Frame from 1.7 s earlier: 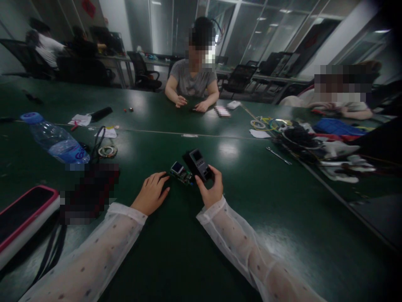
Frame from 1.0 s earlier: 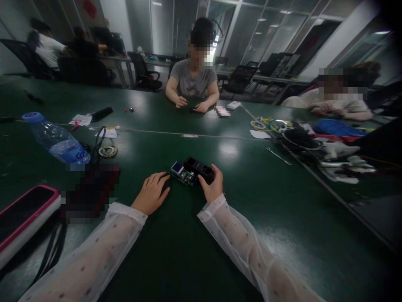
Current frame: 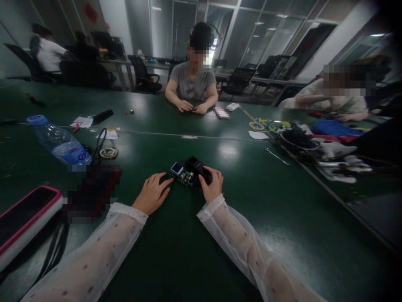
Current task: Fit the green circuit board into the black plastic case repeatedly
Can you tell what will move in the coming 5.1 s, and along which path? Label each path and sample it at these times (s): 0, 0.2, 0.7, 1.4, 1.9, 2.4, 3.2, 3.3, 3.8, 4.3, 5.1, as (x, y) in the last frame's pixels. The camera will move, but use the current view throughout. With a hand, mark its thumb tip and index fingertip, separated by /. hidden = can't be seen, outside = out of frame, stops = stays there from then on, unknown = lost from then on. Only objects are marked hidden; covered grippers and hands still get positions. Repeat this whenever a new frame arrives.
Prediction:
black plastic case: (199, 169) (199, 169) (203, 167) (186, 173) (186, 175) (186, 174) (202, 167) (202, 168) (200, 167) stops
right hand: (202, 176)/(204, 168) (201, 177)/(208, 166) (203, 174)/(213, 167) (190, 182)/(196, 169) (188, 183)/(195, 170) (189, 182)/(194, 171) (202, 174)/(212, 166) (203, 174)/(212, 167) (206, 176)/(210, 166) (196, 180)/(193, 172) (202, 175)/(209, 167)

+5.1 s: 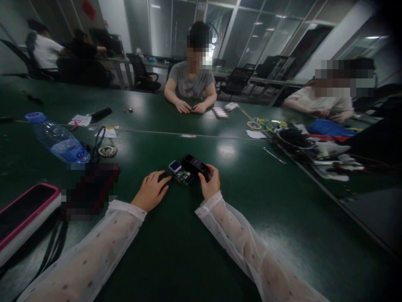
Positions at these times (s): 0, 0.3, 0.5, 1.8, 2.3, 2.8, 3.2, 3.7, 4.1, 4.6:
black plastic case: (197, 167) (197, 167) (197, 167) (182, 172) (183, 173) (182, 173) (182, 173) (182, 173) (193, 164) (200, 166)
right hand: (201, 173)/(207, 165) (198, 175)/(209, 163) (198, 174)/(208, 164) (187, 179)/(198, 166) (183, 183)/(191, 169) (184, 184)/(189, 171) (184, 183)/(189, 171) (184, 183)/(189, 171) (193, 176)/(201, 164) (200, 173)/(208, 166)

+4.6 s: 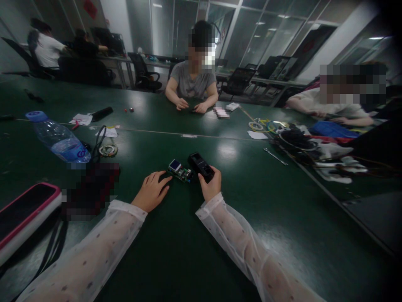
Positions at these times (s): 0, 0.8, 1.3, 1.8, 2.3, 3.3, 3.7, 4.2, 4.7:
black plastic case: (201, 167) (201, 169) (187, 167) (183, 173) (183, 173) (187, 170) (201, 165) stops
right hand: (201, 174)/(209, 167) (202, 174)/(211, 168) (191, 178)/(198, 166) (187, 182)/(193, 167) (186, 182)/(191, 169) (189, 179)/(196, 168) (201, 173)/(210, 166) stops

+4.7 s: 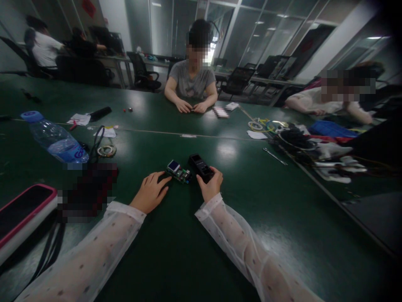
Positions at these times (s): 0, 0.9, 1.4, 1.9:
black plastic case: (201, 168) (201, 165) (185, 168) (185, 171)
right hand: (200, 175)/(210, 168) (200, 174)/(210, 165) (190, 179)/(196, 166) (189, 180)/(193, 167)

